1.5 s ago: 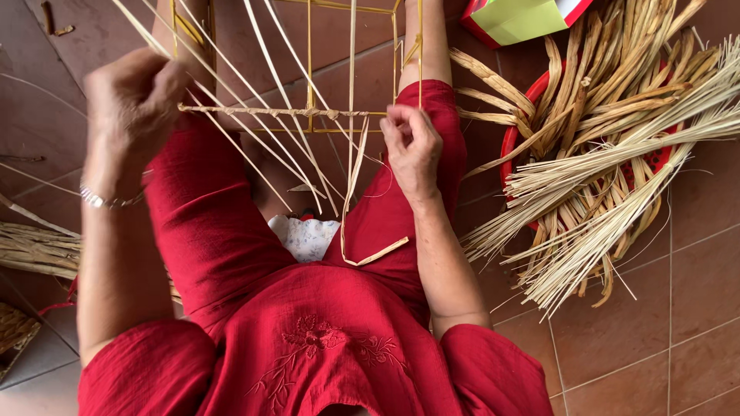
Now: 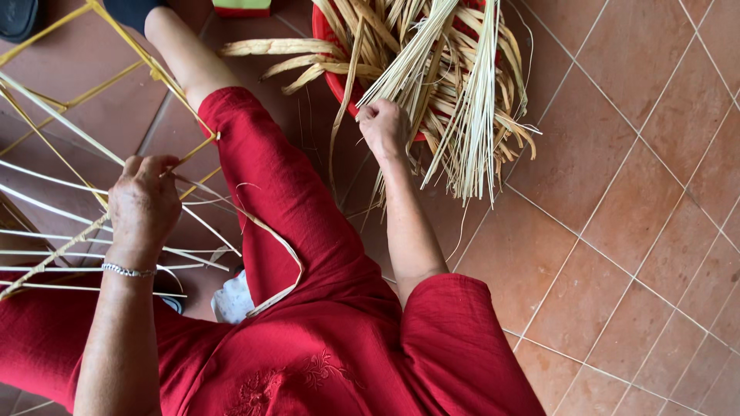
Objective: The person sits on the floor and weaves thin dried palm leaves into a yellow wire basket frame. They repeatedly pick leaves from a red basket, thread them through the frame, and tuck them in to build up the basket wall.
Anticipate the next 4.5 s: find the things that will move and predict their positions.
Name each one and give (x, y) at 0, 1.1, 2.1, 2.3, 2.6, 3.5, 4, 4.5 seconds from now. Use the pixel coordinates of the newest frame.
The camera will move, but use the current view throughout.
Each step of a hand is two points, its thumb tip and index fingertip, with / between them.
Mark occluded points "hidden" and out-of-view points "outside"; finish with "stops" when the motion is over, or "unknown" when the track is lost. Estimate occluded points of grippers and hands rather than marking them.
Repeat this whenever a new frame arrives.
flat tan dried leaf strip: (289, 248) (289, 248) (289, 248) (289, 248) (289, 248) (293, 233) (276, 200) (113, 93)
thin pale reed: hidden hidden (185, 159) (202, 121) (231, 108) (66, 121) (127, 101) (145, 106)
bundle of thin pale reeds: (416, 49) (404, 80) (425, 57) (433, 28) stops
left hand: (169, 172)/(173, 166) (319, 153)/(319, 143) (145, 300)/(147, 286) (198, 274)/(198, 256) (244, 273)/(246, 263) outside (155, 132)/(150, 128) (186, 140)/(181, 128)
right hand: (365, 109)/(368, 119) (391, 92)/(392, 89) (425, 51)/(432, 44) (349, 88)/(347, 80) (232, 203)/(221, 197) (219, 175)/(235, 170) (209, 97)/(200, 115) (124, 42)/(142, 71)

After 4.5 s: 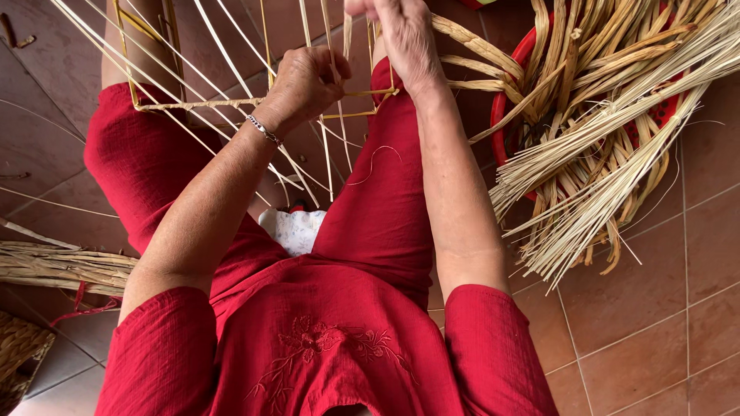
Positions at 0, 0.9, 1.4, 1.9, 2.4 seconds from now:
flat tan dried leaf strip: (347, 35) (335, 120) (329, 112) (333, 115) (489, 67)
thin pale reed: (328, 40) (343, 46) (288, 37) (310, 39) (333, 38)
left hand: (338, 88)/(341, 77) (332, 98)/(336, 96) (328, 81)/(329, 86) (327, 95)/(332, 89) (338, 97)/(331, 79)
right hand: outside/(361, 19) (334, 119)/(346, 118) (327, 111)/(331, 113) (341, 114)/(342, 122) (441, 31)/(426, 53)

